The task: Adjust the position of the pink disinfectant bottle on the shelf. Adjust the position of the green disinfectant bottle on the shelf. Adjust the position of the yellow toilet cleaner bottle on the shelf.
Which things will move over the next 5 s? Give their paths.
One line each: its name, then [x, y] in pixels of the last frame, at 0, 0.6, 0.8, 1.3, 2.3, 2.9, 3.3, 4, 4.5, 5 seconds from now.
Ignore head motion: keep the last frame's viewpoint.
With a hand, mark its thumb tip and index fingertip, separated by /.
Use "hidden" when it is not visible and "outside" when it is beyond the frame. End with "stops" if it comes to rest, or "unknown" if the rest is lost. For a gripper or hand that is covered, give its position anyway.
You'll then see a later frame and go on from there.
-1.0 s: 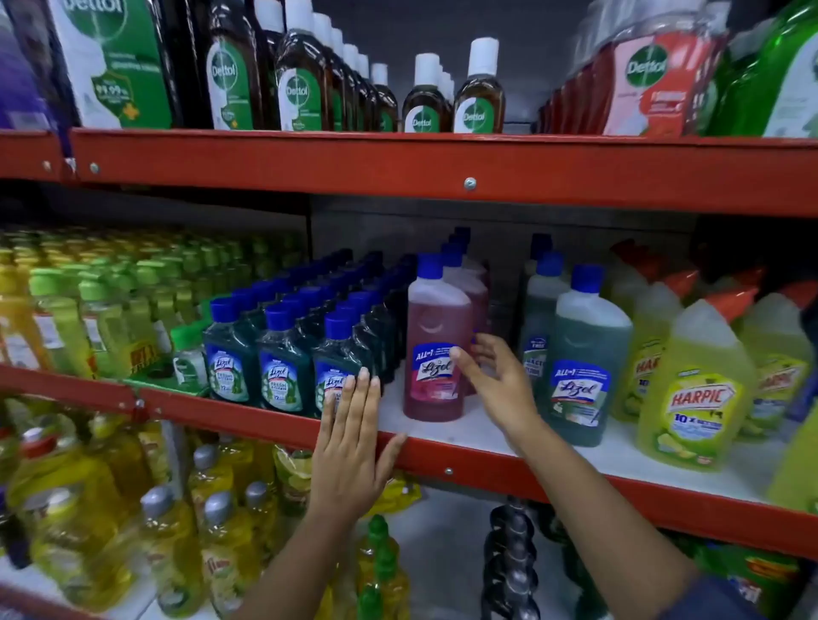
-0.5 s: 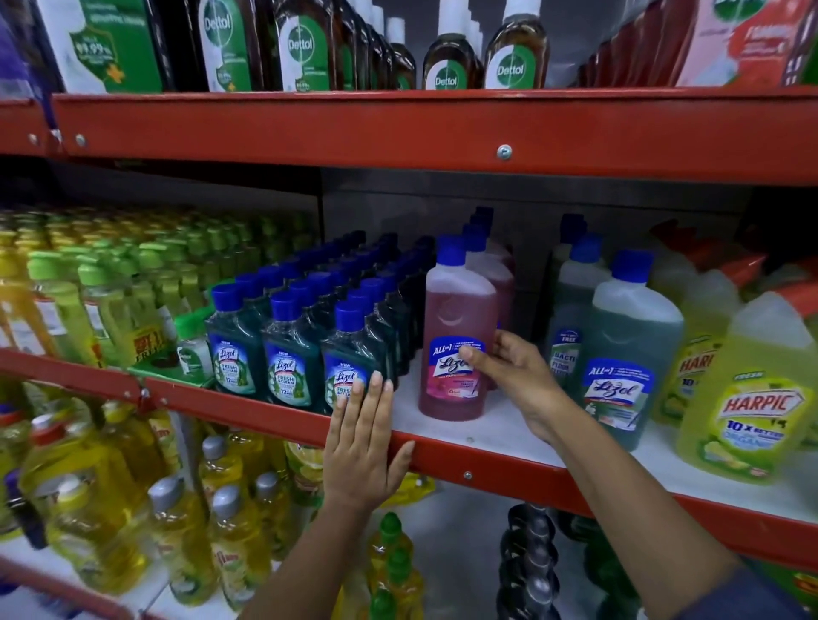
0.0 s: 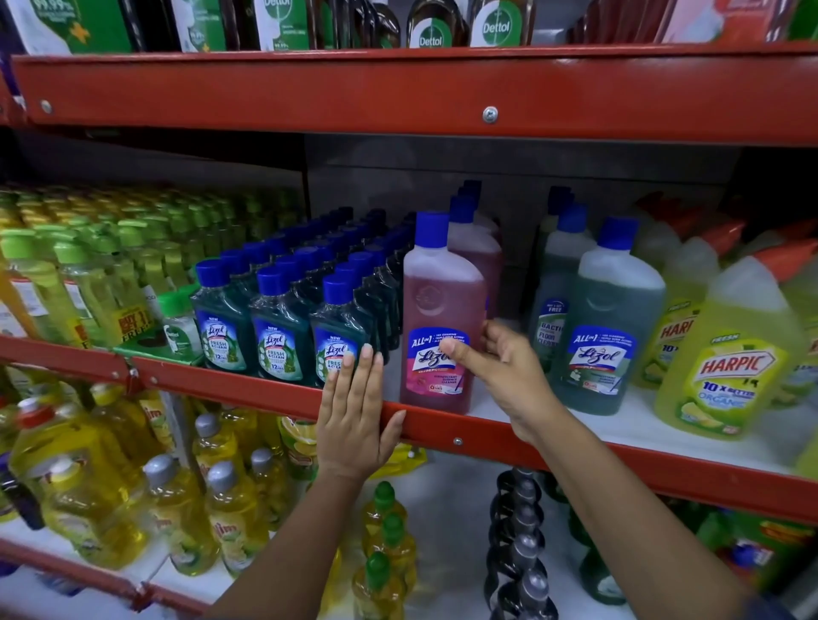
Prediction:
green Lizol disinfectant bottle: [606, 321] [606, 321] [606, 321] [606, 321] [620, 345] stops
yellow Harpic toilet cleaner bottle: [734, 349] [734, 349] [734, 349] [734, 349] [734, 349] [734, 349] [734, 348] [763, 373] [780, 377] [780, 377]
left hand: [399, 399]/[372, 349] [402, 404]/[377, 354] [406, 414]/[385, 367] [407, 418]/[384, 378] [408, 420]/[385, 381] [407, 420]/[383, 380] [409, 418]/[382, 381] [409, 421]/[384, 380] [413, 425]/[388, 379] [420, 371]/[393, 331]
right hand: [445, 345]/[451, 321] [444, 352]/[454, 333] [474, 379]/[498, 337] [599, 342]/[650, 310] [631, 378]/[624, 346] [761, 348]/[816, 324] [708, 309]/[782, 298] [742, 331]/[816, 321] [753, 350]/outside [462, 384]/[507, 335]

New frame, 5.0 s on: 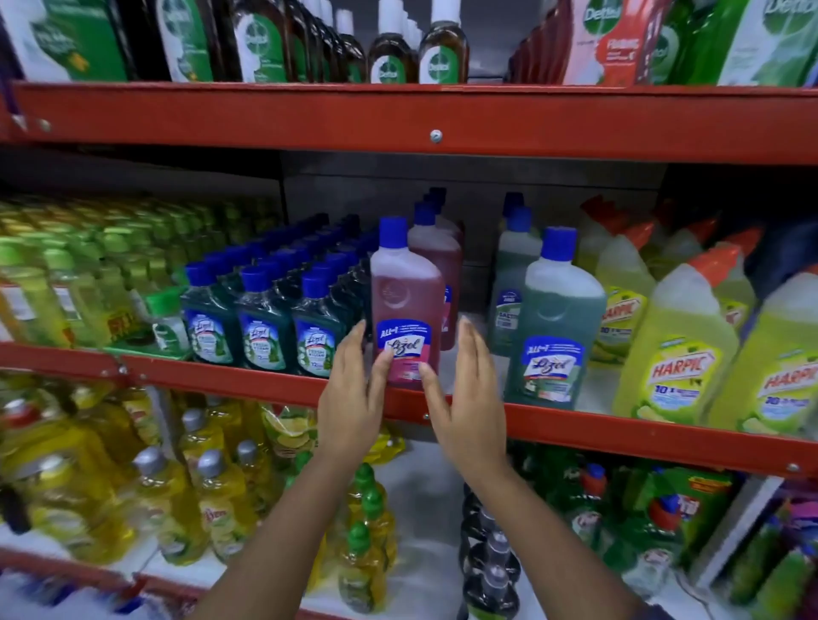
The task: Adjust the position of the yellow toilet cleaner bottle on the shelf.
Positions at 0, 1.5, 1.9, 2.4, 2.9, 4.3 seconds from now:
green Lizol disinfectant bottle: [555, 322] [555, 322] [555, 322] [544, 319] [537, 317] [535, 321]
left hand: [388, 351]/[363, 319] [416, 351]/[384, 327] [525, 360]/[506, 339] [531, 360]/[510, 349] [522, 356]/[502, 348] [666, 376]/[639, 353]
right hand: [423, 360]/[460, 318] [451, 355]/[479, 328] [558, 366]/[587, 352] [545, 371]/[567, 354] [540, 368]/[562, 349] [687, 377]/[709, 362]

